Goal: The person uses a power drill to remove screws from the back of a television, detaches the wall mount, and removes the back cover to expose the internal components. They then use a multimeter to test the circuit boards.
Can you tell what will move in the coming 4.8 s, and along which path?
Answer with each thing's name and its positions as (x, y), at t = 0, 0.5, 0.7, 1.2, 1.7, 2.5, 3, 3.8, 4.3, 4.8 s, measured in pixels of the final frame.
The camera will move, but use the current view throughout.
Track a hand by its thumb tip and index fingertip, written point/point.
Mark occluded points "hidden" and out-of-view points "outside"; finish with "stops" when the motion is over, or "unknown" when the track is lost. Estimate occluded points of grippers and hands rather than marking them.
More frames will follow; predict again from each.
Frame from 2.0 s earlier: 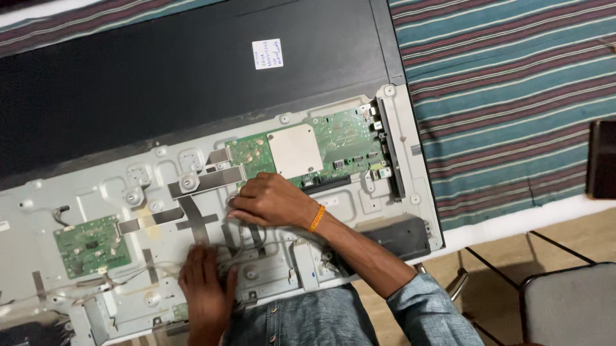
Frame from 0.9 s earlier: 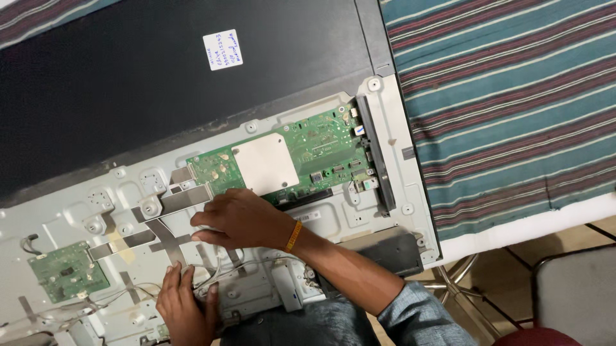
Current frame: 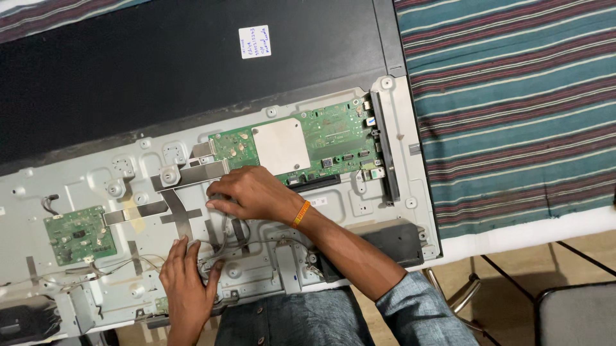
wooden drawer with grey front: hidden hidden hidden hidden (369, 228) (369, 228) (371, 220) (366, 235) (365, 294) (365, 303)
left hand: (219, 263)/(195, 243) (218, 266)/(193, 245) (216, 264)/(191, 245) (189, 289)/(176, 273) outside (190, 306)/(196, 297) outside (302, 337)/(295, 324) outside outside
right hand: (211, 205)/(214, 194) (206, 213)/(211, 201) (199, 225)/(207, 210) outside/(232, 336) (226, 268)/(230, 251) (286, 264)/(289, 253) (337, 244)/(349, 235) (345, 288)/(348, 273) outside (329, 333)/(326, 317)

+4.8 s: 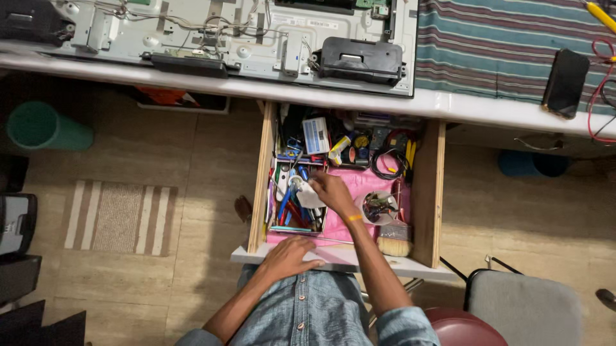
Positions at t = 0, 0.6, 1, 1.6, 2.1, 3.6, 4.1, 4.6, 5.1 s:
wooden drawer with grey front: (346, 192) (352, 184) (356, 170) (345, 123) (345, 123) (345, 123) (345, 123) hidden hidden
red digital multimeter: outside outside outside outside outside outside (451, 69) outside outside
yellow test probe with red lead: (602, 16) (602, 16) (602, 16) (602, 16) (602, 16) outside (239, 108) (249, 106) (273, 19)
yellow test probe with black lead: outside outside outside outside outside outside (243, 199) (174, 36) outside
left hand: (321, 265)/(312, 249) (329, 256)/(318, 230) (336, 203)/(330, 180) (338, 183)/(346, 159) (447, 167)/(447, 159) outside (261, 142)/(253, 125) (243, 39)/(244, 44) outside
right hand: (310, 185)/(311, 176) (325, 214)/(324, 208) (348, 184)/(349, 176) (375, 189)/(375, 185) (536, 152)/(540, 146) outside (457, 104)/(406, 81) (365, 8)/(310, 13) outside

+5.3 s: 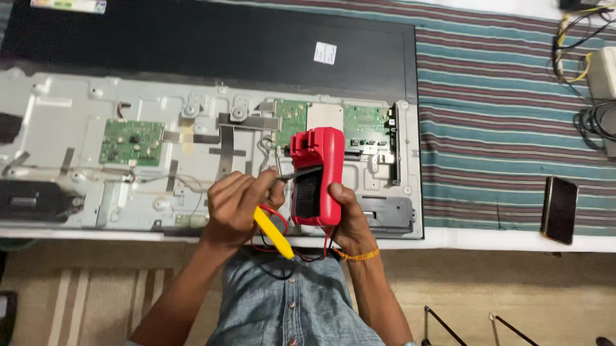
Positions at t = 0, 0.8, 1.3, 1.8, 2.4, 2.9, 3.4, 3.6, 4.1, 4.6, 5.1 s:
red digital multimeter: (317, 177) (353, 60) (356, 64) (357, 63) (356, 66) stops
yellow test probe with red lead: (272, 232) (239, 216) (263, 220) (268, 210) (279, 203) (276, 193) (275, 169) (289, 166) (345, 184) (406, 171) (419, 204)
yellow test probe with black lead: (218, 233) (187, 184) (223, 179) (234, 168) (249, 160) (249, 138) (225, 135) (251, 135) (293, 150) (278, 166) (290, 167)
left hand: (281, 184)/(277, 172) (226, 162)/(239, 166) (257, 164)/(268, 170) (265, 156)/(275, 163) (279, 150)/(288, 159) (283, 134)/(291, 145) (250, 122)/(263, 134) (273, 123)/(283, 141) (323, 173)/(321, 151) (297, 166)/(297, 169) (306, 170)/(303, 167)
right hand: (335, 183)/(310, 177) (341, 73)/(380, 61) (345, 79)/(345, 73) (355, 79)/(353, 70) (358, 83)/(348, 71) (352, 82)/(343, 74) (281, 201)/(286, 186) (291, 196)/(293, 181) (341, 192)/(338, 186) (401, 177)/(395, 174) (420, 201)/(428, 192)

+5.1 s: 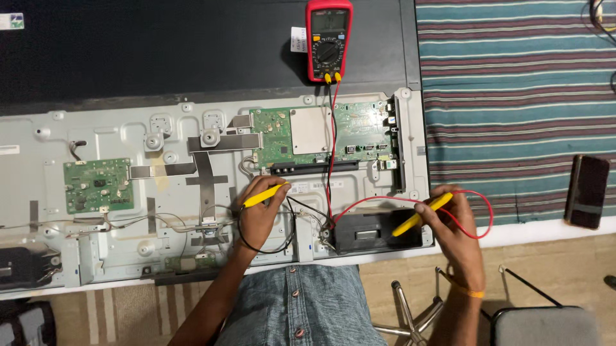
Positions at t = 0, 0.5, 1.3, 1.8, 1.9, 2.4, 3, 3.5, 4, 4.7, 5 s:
yellow test probe with red lead: (423, 214) (499, 209) (432, 169) (393, 145) stops
yellow test probe with black lead: (265, 195) (272, 191) (278, 196) (278, 201) stops
left hand: (287, 187)/(282, 183) (294, 185)/(291, 179) (297, 188)/(293, 185) stops
right hand: (423, 205)/(433, 191) (478, 201)/(504, 174) outside (384, 133)/(394, 132) stops

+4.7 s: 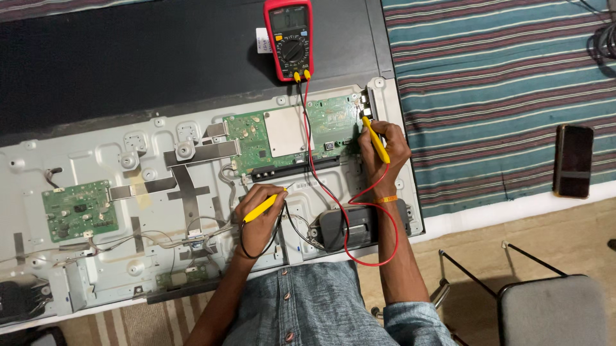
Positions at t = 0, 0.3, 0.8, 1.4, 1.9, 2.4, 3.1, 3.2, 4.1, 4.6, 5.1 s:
yellow test probe with red lead: (375, 139) (376, 139) (378, 140) (368, 143) (366, 141) (366, 141) (366, 143) (365, 143) (352, 149) (350, 145) (351, 141)
right hand: (367, 128)/(375, 128) (368, 128)/(375, 128) (370, 129)/(377, 130) (360, 133)/(367, 128) (360, 130)/(367, 125) (361, 130)/(368, 126) (361, 131)/(367, 129) (360, 131)/(367, 129) (349, 126)/(358, 124) (352, 120)/(360, 120) (352, 117)/(361, 119)

